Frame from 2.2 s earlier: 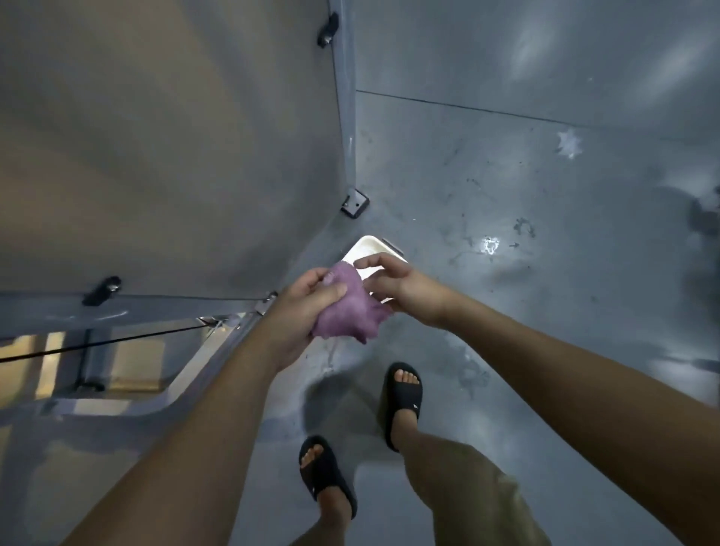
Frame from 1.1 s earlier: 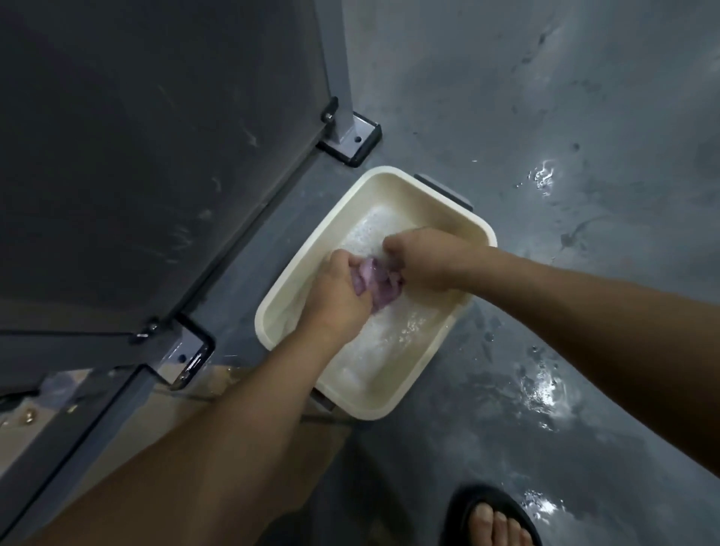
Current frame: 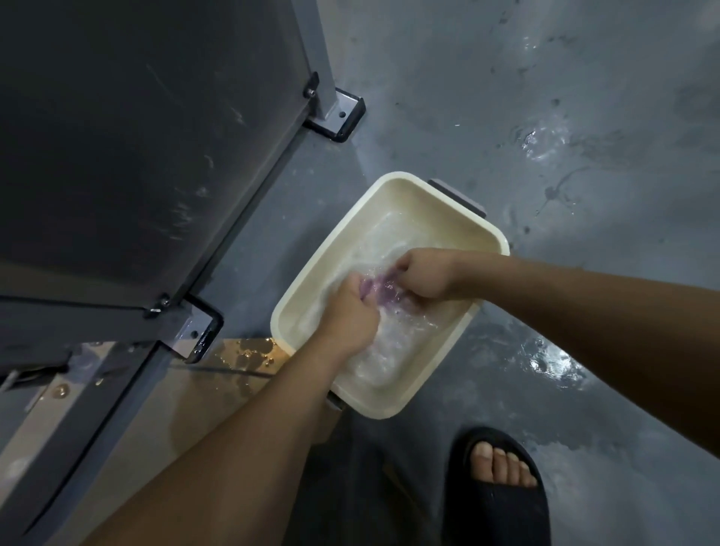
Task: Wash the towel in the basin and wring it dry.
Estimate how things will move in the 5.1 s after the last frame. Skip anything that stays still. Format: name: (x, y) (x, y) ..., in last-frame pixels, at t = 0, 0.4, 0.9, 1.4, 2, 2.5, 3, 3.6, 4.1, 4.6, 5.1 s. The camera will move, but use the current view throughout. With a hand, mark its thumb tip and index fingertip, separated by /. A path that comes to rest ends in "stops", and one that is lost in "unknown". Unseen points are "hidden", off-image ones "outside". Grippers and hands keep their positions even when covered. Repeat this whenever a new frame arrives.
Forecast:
purple and grey towel: (384, 292) (380, 314) (393, 294) (399, 292) (398, 308) (395, 298) (373, 287) (391, 274) (393, 275) (382, 295) (376, 302)
left hand: (370, 292)/(375, 292) (357, 277)/(386, 288) (384, 254)/(401, 259) (384, 274)/(404, 269) (384, 293)/(400, 290) (388, 291)/(395, 288) (367, 271)/(386, 276) (383, 260)/(388, 265) (381, 269)/(389, 271) (373, 282)/(386, 282) (366, 281)/(386, 273)
right hand: (405, 279)/(393, 296) (403, 296)/(391, 293) (376, 233)/(400, 277) (402, 264)/(402, 276) (411, 270)/(414, 264) (405, 265)/(405, 278) (347, 254)/(379, 292) (376, 238)/(396, 259) (389, 241)/(398, 252) (387, 274)/(398, 290) (345, 250)/(381, 282)

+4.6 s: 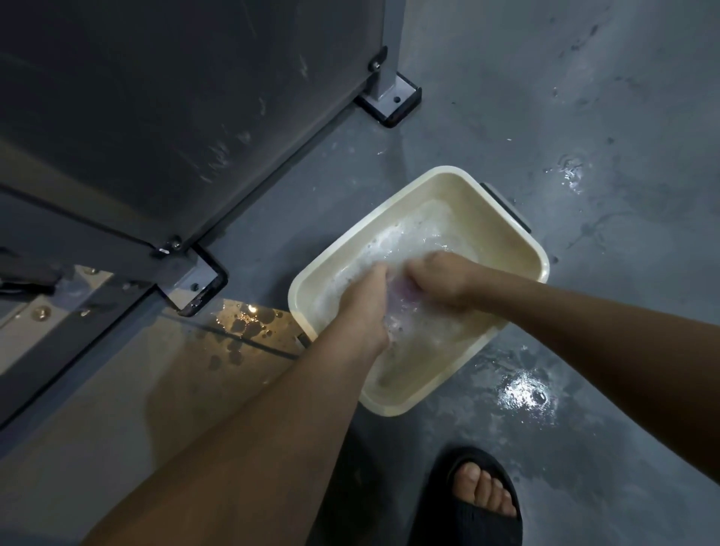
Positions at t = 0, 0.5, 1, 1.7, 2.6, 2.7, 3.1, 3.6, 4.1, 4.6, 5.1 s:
purple and grey towel: (404, 292) (399, 297) (409, 283) (400, 289) (418, 279) (412, 284) (405, 300) (416, 286) (422, 279) (419, 298) (418, 284)
left hand: (399, 275)/(410, 279) (391, 273)/(416, 269) (392, 250)/(409, 276) (392, 261)/(416, 275) (400, 275)/(413, 280) (398, 285)/(409, 281) (385, 296)/(405, 304) (410, 287)/(416, 287) (414, 259)/(414, 264) (423, 288)/(435, 301) (424, 265)/(428, 276)
right hand: (413, 271)/(421, 290) (382, 236)/(413, 276) (409, 232)/(426, 255) (383, 232)/(410, 293) (431, 258)/(436, 268) (411, 253)/(416, 257) (436, 287)/(442, 296) (402, 237)/(424, 292) (432, 233)/(444, 259) (443, 286)/(437, 288) (395, 232)/(429, 290)

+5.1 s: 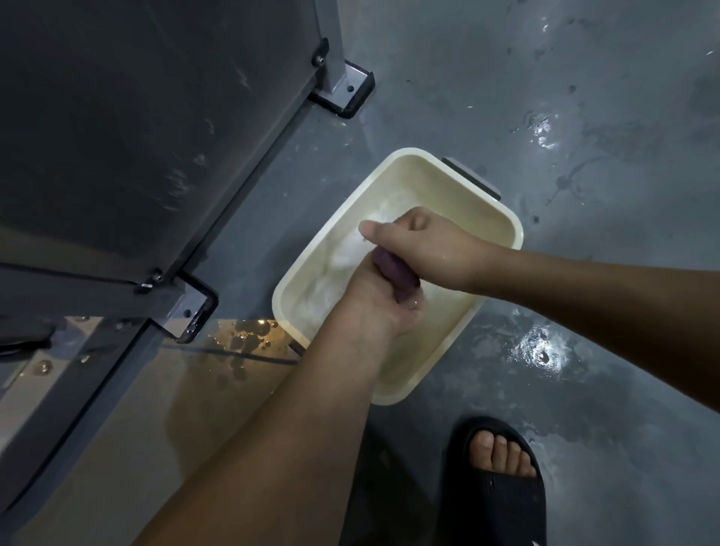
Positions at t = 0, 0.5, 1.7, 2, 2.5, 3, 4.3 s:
purple and grey towel: (395, 271) (404, 263) (379, 301) (381, 288) (396, 279) (411, 274) (398, 271)
left hand: (400, 251)/(403, 262) (409, 238)/(413, 248) (367, 279)/(390, 281) (371, 260)/(391, 260) (387, 235)/(400, 232) (399, 251)/(409, 257) (398, 245)/(407, 259)
right hand: (361, 225)/(405, 275) (393, 205)/(419, 241) (362, 260)/(366, 288) (347, 248)/(387, 290) (382, 218)/(400, 264) (393, 234)/(419, 260) (391, 217)/(399, 269)

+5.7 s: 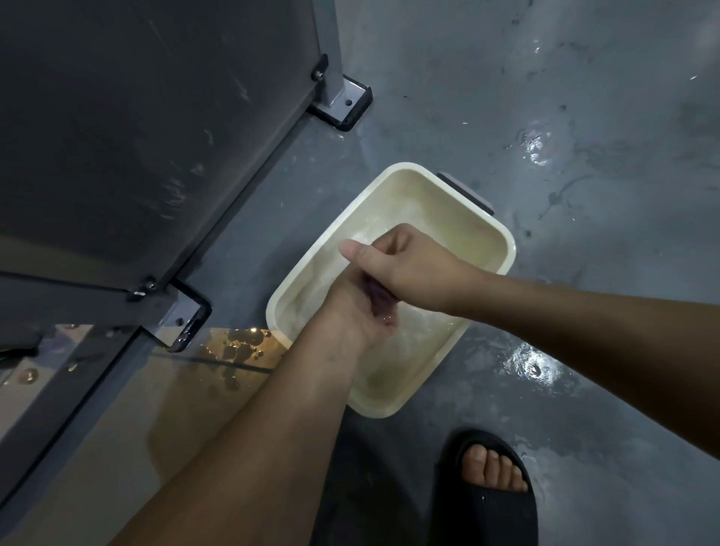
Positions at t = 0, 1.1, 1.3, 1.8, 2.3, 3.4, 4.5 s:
purple and grey towel: (381, 297) (377, 267) (404, 261) (399, 263) (409, 269) (397, 284) (388, 288)
left hand: (373, 265)/(379, 273) (357, 239)/(372, 254) (414, 278)/(413, 248) (416, 298)/(413, 284) (416, 305)/(423, 272) (385, 290)/(388, 293) (435, 338)/(402, 323)
right hand: (339, 244)/(388, 289) (389, 268)/(401, 271) (408, 261)/(415, 269) (429, 255)/(419, 225) (439, 273)/(407, 252) (405, 302)/(416, 307) (386, 257)/(408, 261)

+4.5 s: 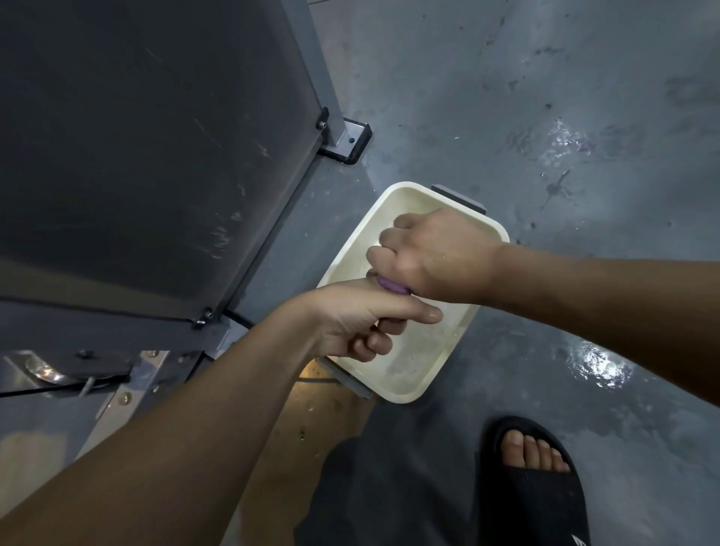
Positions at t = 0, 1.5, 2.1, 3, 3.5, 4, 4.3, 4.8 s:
purple and grey towel: (391, 285) (381, 272) (387, 305) (358, 281) (352, 214) (336, 259) (333, 262) (352, 202)
left hand: (436, 321)/(405, 311) (420, 310)/(383, 298) (370, 309)/(369, 317) (365, 309)/(367, 297) (325, 219)/(338, 215) (324, 230)/(341, 240) (314, 183)/(341, 229) (289, 178)/(322, 216)
right hand: (388, 261)/(406, 262) (370, 245)/(398, 248) (395, 303)/(406, 309) (365, 286)/(369, 287) (370, 198)/(377, 216) (343, 235)/(355, 248) (342, 239)/(343, 229) (376, 129)/(372, 136)

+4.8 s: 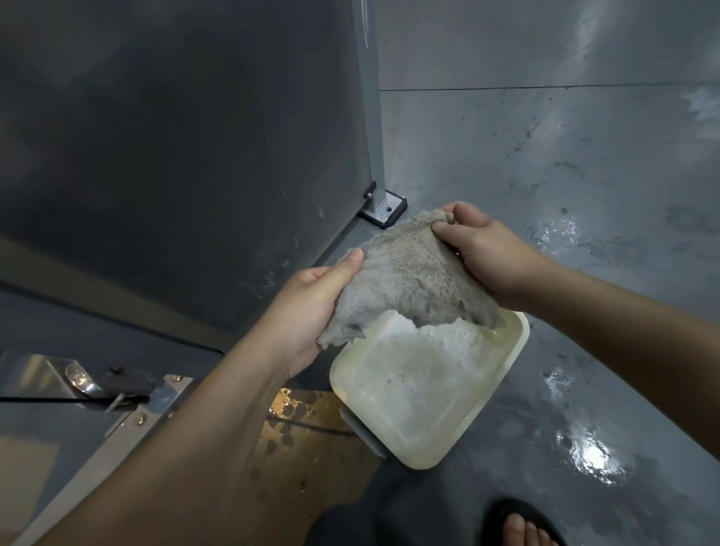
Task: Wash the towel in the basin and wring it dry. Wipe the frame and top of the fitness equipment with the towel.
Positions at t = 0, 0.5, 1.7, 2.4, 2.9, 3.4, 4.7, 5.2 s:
purple and grey towel: (407, 279) (342, 292) outside outside hidden hidden hidden hidden
left hand: (365, 256)/(379, 287) (299, 237)/(348, 259) outside outside unknown
right hand: (435, 224)/(430, 229) (387, 261)/(380, 240) outside outside unknown

